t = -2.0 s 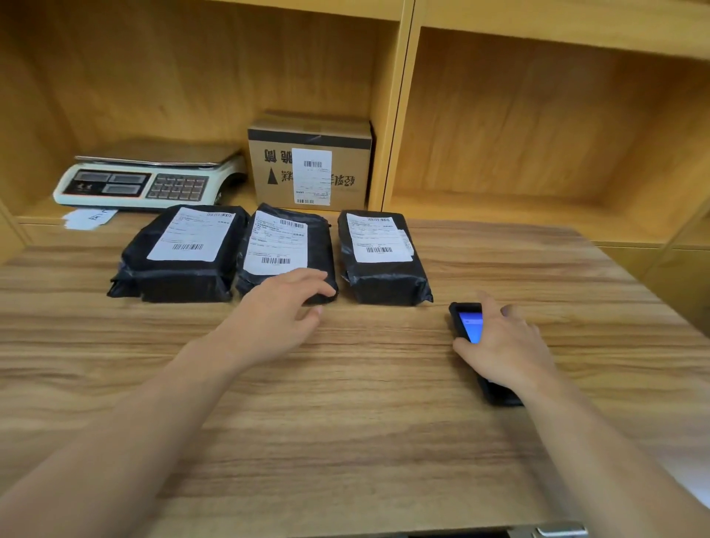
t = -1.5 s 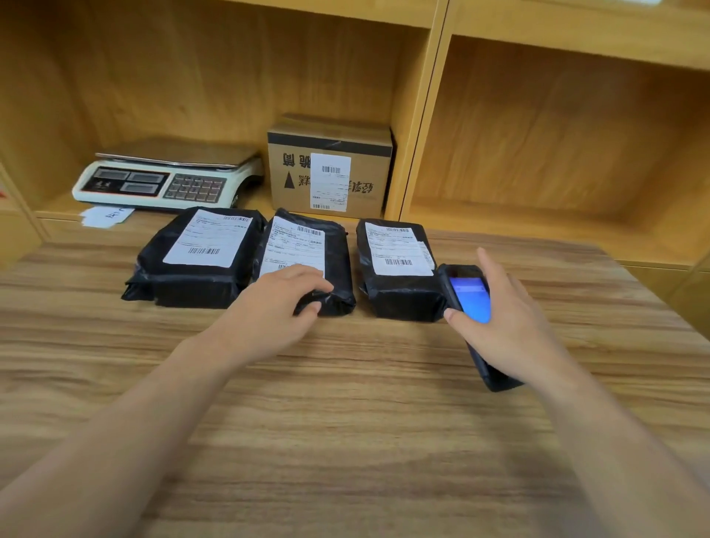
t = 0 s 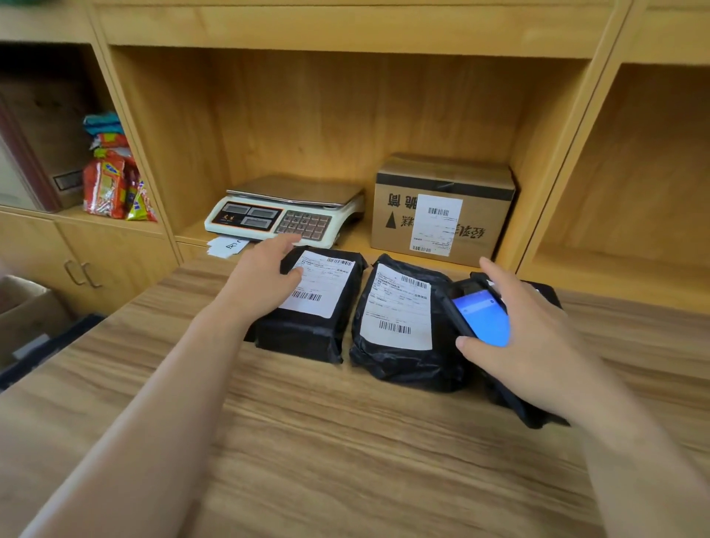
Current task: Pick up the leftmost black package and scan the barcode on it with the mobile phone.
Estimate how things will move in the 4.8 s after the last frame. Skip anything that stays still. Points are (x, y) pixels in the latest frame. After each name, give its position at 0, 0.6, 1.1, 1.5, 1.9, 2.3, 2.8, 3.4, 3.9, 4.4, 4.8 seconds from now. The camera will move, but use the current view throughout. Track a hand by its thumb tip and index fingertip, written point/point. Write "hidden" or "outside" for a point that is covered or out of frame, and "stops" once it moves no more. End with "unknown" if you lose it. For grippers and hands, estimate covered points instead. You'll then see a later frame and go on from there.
black mobile phone: (497, 347) (493, 345) (493, 348) (489, 347) (481, 346) (470, 355) (466, 362) (466, 352) (469, 346) (479, 342) (485, 341)
black package with white label: (311, 300) (310, 301) (306, 303) (299, 276) (308, 242) (326, 233) (314, 220) (307, 234) (303, 286) (298, 304) (300, 305)
left hand: (298, 269)/(297, 238) (302, 280)/(292, 294) (288, 282)/(283, 283) (276, 254)/(280, 250) (280, 226)/(255, 190) (300, 235)/(269, 184) (305, 232)/(257, 172) (287, 236)/(266, 191) (286, 269)/(296, 252) (279, 282)/(290, 278) (280, 285)/(289, 277)
right hand: (461, 341)/(482, 254) (460, 338)/(482, 249) (456, 341)/(478, 252) (455, 342)/(476, 251) (441, 335)/(468, 246) (434, 352)/(449, 250) (430, 365)/(434, 266) (429, 353)/(447, 248) (434, 345)/(465, 237) (440, 339)/(474, 232) (444, 337)/(481, 229)

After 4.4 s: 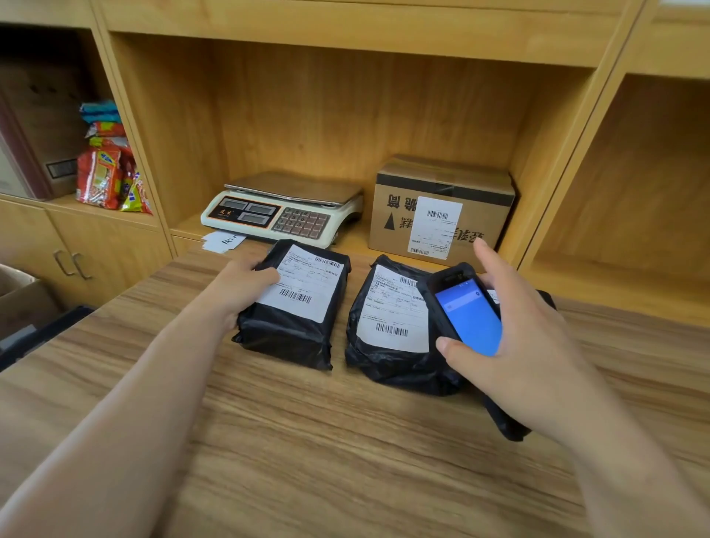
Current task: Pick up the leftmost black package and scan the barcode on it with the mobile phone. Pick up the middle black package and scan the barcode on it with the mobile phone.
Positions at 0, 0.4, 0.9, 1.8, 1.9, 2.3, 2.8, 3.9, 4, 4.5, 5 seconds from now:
black mobile phone: (479, 346) (485, 345) (499, 341) (520, 332) (519, 332) (517, 334) (515, 335) (509, 347) (505, 353) (491, 378) (496, 376)
black package with white label: (402, 324) (402, 324) (402, 324) (402, 324) (402, 324) (412, 331) (414, 327) (393, 228) (393, 223) stops
left hand: (275, 279)/(287, 275) (276, 282)/(285, 274) (315, 248)/(321, 222) (392, 306)/(397, 288) (388, 307)/(390, 278) (391, 296)/(387, 300) (392, 301)/(395, 304) (366, 224)/(356, 233) stops
right hand: (438, 342)/(477, 235) (443, 340)/(484, 232) (455, 336)/(496, 230) (482, 325)/(529, 223) (482, 326)/(528, 224) (480, 328)/(524, 225) (478, 330)/(520, 226) (463, 340)/(501, 234) (461, 348)/(489, 240) (450, 374)/(454, 270) (457, 370)/(459, 270)

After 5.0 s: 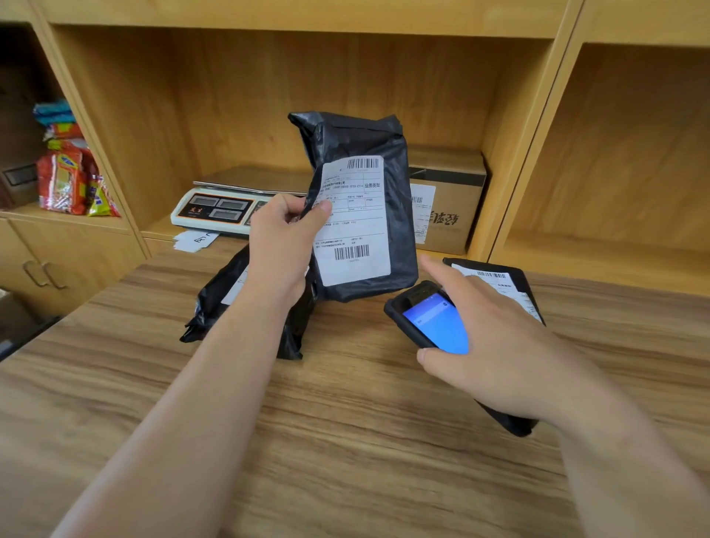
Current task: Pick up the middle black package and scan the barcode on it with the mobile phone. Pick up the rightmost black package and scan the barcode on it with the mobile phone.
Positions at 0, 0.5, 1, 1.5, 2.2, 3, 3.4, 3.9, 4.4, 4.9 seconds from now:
black mobile phone: (460, 354) (464, 346) (477, 335) (481, 337) (529, 325) (606, 361) (622, 360) (628, 344) (628, 358) (622, 364)
black package with white label: (357, 207) (360, 232) (362, 284) (366, 308) stops
black package with overlapping labels: (498, 318) (498, 318) (498, 318) (498, 318) (498, 318) (498, 318) (513, 330) (512, 328) (515, 244) (505, 232)
left hand: (326, 207)/(317, 220) (330, 215)/(319, 226) (333, 255)/(329, 256) (341, 275)/(337, 265) (355, 277)/(346, 234) (477, 301)/(468, 271) (474, 309)/(476, 278) (465, 301)/(478, 288) (454, 250)/(465, 223) (450, 245)/(454, 214)
right hand: (422, 350)/(420, 250) (420, 348)/(429, 239) (436, 333)/(464, 214) (438, 336)/(465, 219) (483, 322)/(517, 211) (565, 361)/(584, 310) (581, 358)/(586, 305) (589, 337)/(596, 285) (587, 357)/(591, 318) (584, 364)/(586, 329)

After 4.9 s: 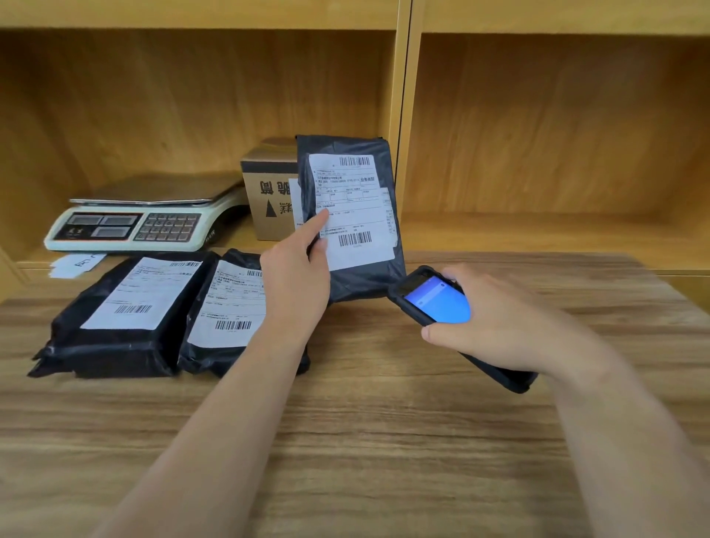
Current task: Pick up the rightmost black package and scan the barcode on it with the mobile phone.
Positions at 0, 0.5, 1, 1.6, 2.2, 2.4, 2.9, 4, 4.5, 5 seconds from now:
black mobile phone: (460, 326) (461, 328) (458, 312) (458, 304) (456, 306) (456, 306) (474, 314) (510, 473) (505, 499) (497, 494)
black package with overlapping labels: (351, 219) (355, 225) (368, 269) (373, 306) stops
left hand: (316, 236)/(317, 206) (316, 239)/(319, 210) (321, 261)/(334, 242) (327, 288)/(341, 274) (334, 266)/(333, 257) (353, 265)/(346, 248) (381, 278)/(393, 258) (359, 361)/(385, 347) (333, 373)/(367, 365) (329, 350)/(356, 340)
right hand: (426, 332)/(436, 299) (426, 338)/(436, 298) (421, 320)/(434, 269) (421, 313)/(438, 258) (421, 309)/(440, 252) (422, 306)/(445, 256) (437, 307)/(463, 282) (464, 460)/(516, 418) (459, 483)/(516, 446) (449, 473)/(530, 402)

